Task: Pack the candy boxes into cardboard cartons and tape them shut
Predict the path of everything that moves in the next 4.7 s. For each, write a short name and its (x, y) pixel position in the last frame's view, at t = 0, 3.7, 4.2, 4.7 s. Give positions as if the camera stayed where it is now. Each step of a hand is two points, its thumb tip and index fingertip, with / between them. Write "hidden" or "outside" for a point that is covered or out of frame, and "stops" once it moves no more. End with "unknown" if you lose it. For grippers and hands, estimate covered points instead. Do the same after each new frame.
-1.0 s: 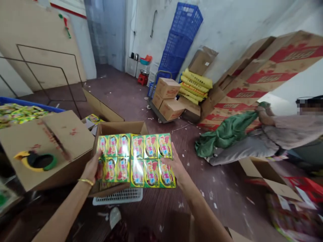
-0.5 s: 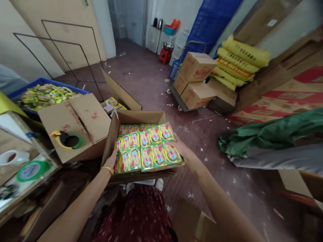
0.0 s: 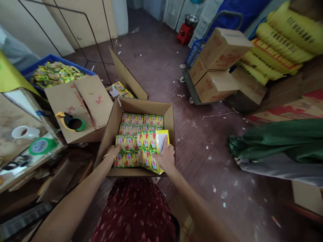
left hand: (120, 144)/(118, 147) (148, 167)/(159, 157) (151, 164)/(159, 160) (149, 161)/(155, 155)
right hand: (154, 152)/(167, 138) (160, 158)/(164, 147) unknown

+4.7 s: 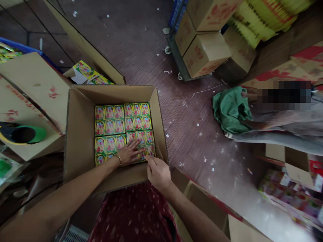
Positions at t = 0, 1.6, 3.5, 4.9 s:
plain brown cardboard carton: (119, 136) (124, 138) (135, 135) (130, 130)
right hand: (149, 164)/(144, 157) (127, 129)/(126, 120) (130, 138)/(131, 128) (135, 150)/(138, 140)

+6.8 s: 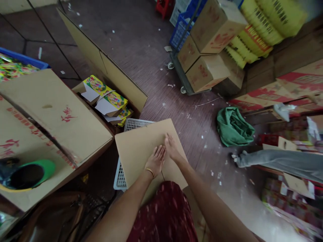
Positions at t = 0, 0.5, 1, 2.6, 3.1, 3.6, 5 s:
yellow tape dispenser with green roll: (24, 174) (24, 174) hidden hidden (135, 171) (150, 165) (157, 173)
left hand: (166, 160)/(166, 151) (136, 109)/(136, 108) (160, 115)/(159, 121) unknown
right hand: (165, 138)/(165, 134) (149, 135)/(156, 127) (149, 135)/(155, 126) (156, 150)/(159, 142) (147, 155)/(129, 166) (157, 179)/(149, 172) (168, 181)/(163, 175)

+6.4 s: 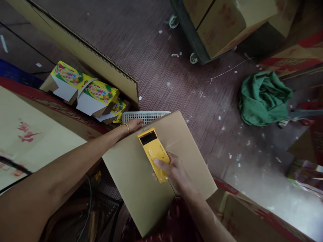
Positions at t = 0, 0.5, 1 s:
left hand: (144, 126)/(142, 128) (154, 120)/(158, 120) (163, 118)/(165, 112)

